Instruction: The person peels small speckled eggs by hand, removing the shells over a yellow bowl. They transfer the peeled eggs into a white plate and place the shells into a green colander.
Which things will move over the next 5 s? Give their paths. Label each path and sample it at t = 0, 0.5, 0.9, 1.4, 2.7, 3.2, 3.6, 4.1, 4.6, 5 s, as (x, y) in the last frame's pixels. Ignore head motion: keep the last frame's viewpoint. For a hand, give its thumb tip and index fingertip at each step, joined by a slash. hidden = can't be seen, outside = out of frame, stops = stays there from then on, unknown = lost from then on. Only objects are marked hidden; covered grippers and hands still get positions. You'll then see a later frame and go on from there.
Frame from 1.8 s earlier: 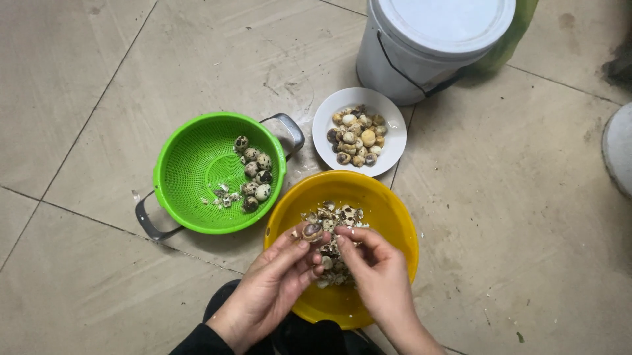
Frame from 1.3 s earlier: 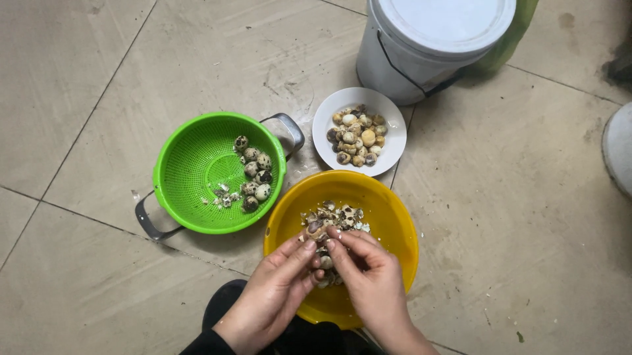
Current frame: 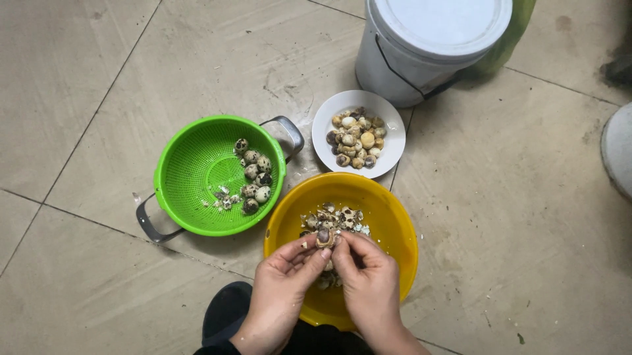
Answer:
peeled brownish quail egg: (325, 238) (320, 236) (321, 231) (332, 237) (348, 229) (339, 233) (334, 234) (328, 243) stops
left hand: (327, 256)/(322, 236) (321, 253)/(322, 234) (317, 248)/(318, 226) (324, 253)/(325, 234) (328, 256)/(321, 246) (328, 250)/(341, 242) (327, 251)/(336, 251) (324, 257)/(317, 275) (324, 258)/(325, 271) (326, 257)/(326, 271)
right hand: (338, 244)/(332, 234) (337, 245)/(336, 246) (333, 250)/(327, 229) (332, 246)/(325, 229) (357, 231)/(334, 220) (344, 240)/(328, 229) (340, 246)/(322, 246) (327, 255)/(316, 244) (325, 258)/(313, 247) (327, 257)/(313, 248)

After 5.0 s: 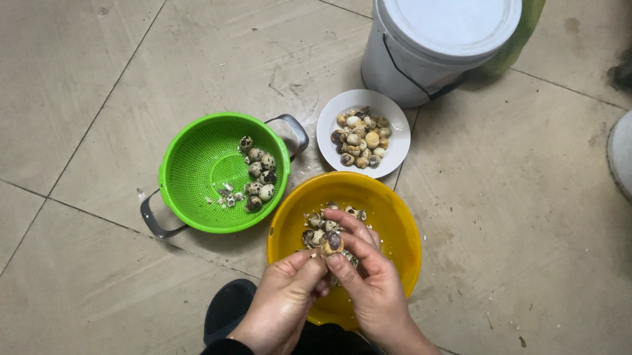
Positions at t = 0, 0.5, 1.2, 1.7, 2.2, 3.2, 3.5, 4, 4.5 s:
peeled brownish quail egg: (333, 244) (347, 233) (326, 244) (325, 215) (365, 146) hidden hidden hidden hidden
small white egg piece: hidden hidden hidden (349, 235) (349, 260) (352, 244) (349, 248) (355, 254) (349, 258)
left hand: (330, 256)/(329, 270) (335, 262)/(335, 252) (335, 260)/(330, 227) (329, 226)/(332, 202) (372, 140)/(367, 142) (350, 253)/(350, 237) (344, 261)/(347, 245) (353, 268)/(354, 250) (351, 269)/(345, 241)
right hand: (331, 256)/(318, 247) (343, 246)/(338, 225) (336, 257)/(340, 231) (351, 245)/(352, 226) (347, 268)/(351, 256) (359, 259)/(367, 224) (354, 258)/(349, 249) (359, 259)/(360, 260) (358, 258)/(357, 252)

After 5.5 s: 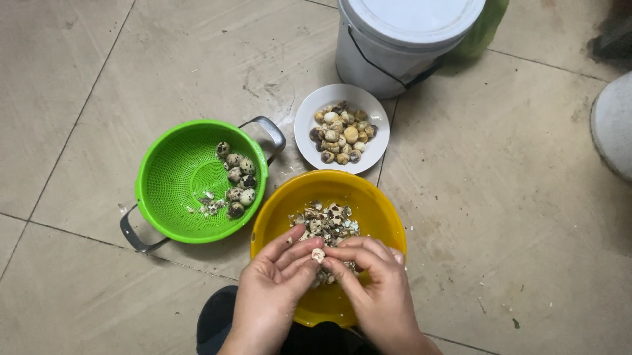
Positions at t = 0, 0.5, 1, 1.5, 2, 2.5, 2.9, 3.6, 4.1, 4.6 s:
small white egg piece: (318, 255) (319, 256) (319, 258) (324, 260) (322, 258) (320, 257) (328, 263) (317, 252) (320, 254) (315, 248)
left hand: (317, 263)/(305, 228) (316, 265)/(305, 227) (319, 267)/(303, 225) (324, 268)/(305, 227) (319, 267)/(295, 221) (322, 269)/(297, 218) (327, 274)/(309, 220) (313, 257)/(278, 223) (319, 263)/(281, 219) (312, 253)/(276, 220)
right hand: (327, 265)/(326, 253) (328, 266)/(325, 252) (327, 269)/(327, 265) (332, 266)/(338, 268) (344, 261)/(339, 247) (326, 268)/(329, 265) (333, 270)/(338, 267) (346, 261)/(341, 253) (327, 267)/(328, 258) (354, 251)/(348, 251)

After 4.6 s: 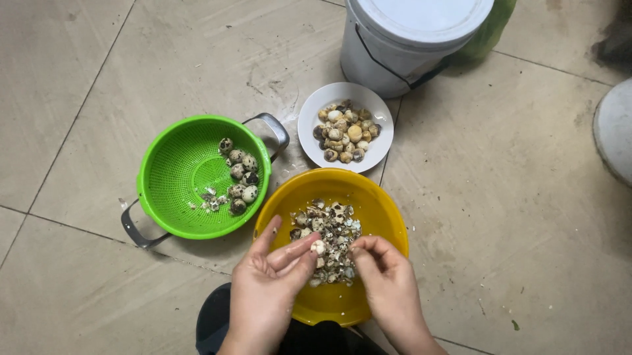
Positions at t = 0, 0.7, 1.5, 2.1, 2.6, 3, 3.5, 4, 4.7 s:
small white egg piece: (318, 248) (293, 241) (304, 257) (369, 123) hidden hidden hidden hidden hidden
speckled quail egg: (236, 190) (236, 190) (236, 190) (236, 190) (239, 187) (236, 188) (348, 219) (445, 246) (340, 252)
left hand: (314, 253)/(279, 218) (288, 247)/(254, 218) (298, 262)/(257, 223) (236, 223)/(201, 194) (239, 189)/(236, 182) (246, 192)/(229, 184) (333, 254)/(331, 246) (307, 246)/(311, 231) (330, 280)/(333, 237)
right hand: (356, 251)/(350, 251) (331, 269)/(334, 263) (304, 272)/(307, 221) (364, 125)/(390, 90) (335, 184)/(343, 188) (316, 262)/(324, 252) (358, 267)/(362, 240) (440, 248)/(449, 239) (338, 249)/(347, 255)

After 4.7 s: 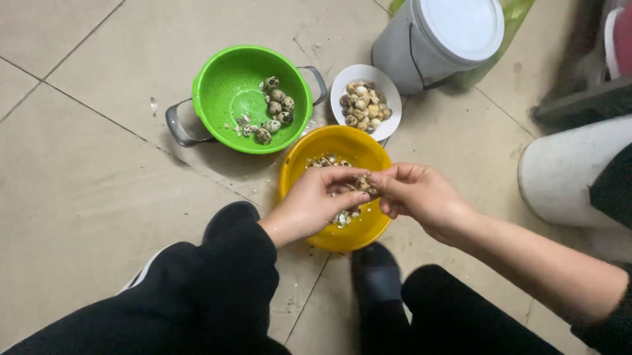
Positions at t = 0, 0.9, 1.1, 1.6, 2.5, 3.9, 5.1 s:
speckled quail egg: (366, 184) (361, 186) (356, 184) (348, 185) (344, 189) (355, 196) (374, 119)
left hand: (367, 196)/(371, 168) (368, 195)/(361, 174) (361, 190)/(355, 172) (353, 189)/(347, 175) (346, 182)/(345, 180) (348, 186)/(351, 186) (366, 106)/(363, 116)
right hand: (374, 177)/(373, 186) (366, 191)/(365, 183) (366, 188)/(365, 183) (361, 186)/(358, 186) (372, 183)/(363, 170) (363, 185)/(358, 189) (384, 121)/(380, 122)

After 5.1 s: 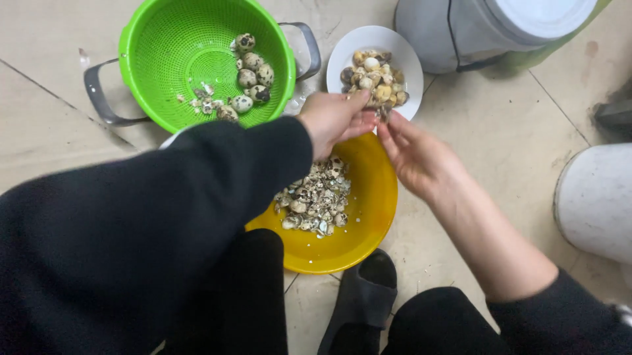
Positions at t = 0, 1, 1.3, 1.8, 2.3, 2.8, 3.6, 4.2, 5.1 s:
speckled quail egg: (247, 78) (247, 78) (247, 78) (239, 79) (334, 201) (416, 200) (333, 191) (332, 195) (335, 199)
left hand: (370, 91)/(367, 102) (365, 137)/(370, 129) (259, 124)/(277, 101) (245, 84)/(234, 76) (351, 200)/(345, 208) (317, 185)/(321, 174) (333, 198)/(334, 194) (332, 197)/(331, 183) (331, 197)/(334, 192)
right hand: (392, 114)/(388, 112) (389, 148)/(390, 133) (351, 209)/(348, 192) (333, 219)/(344, 213) (343, 216)/(345, 193) (409, 202)/(419, 192) (338, 193)/(337, 179) (338, 199)/(334, 183) (340, 205)/(339, 188)

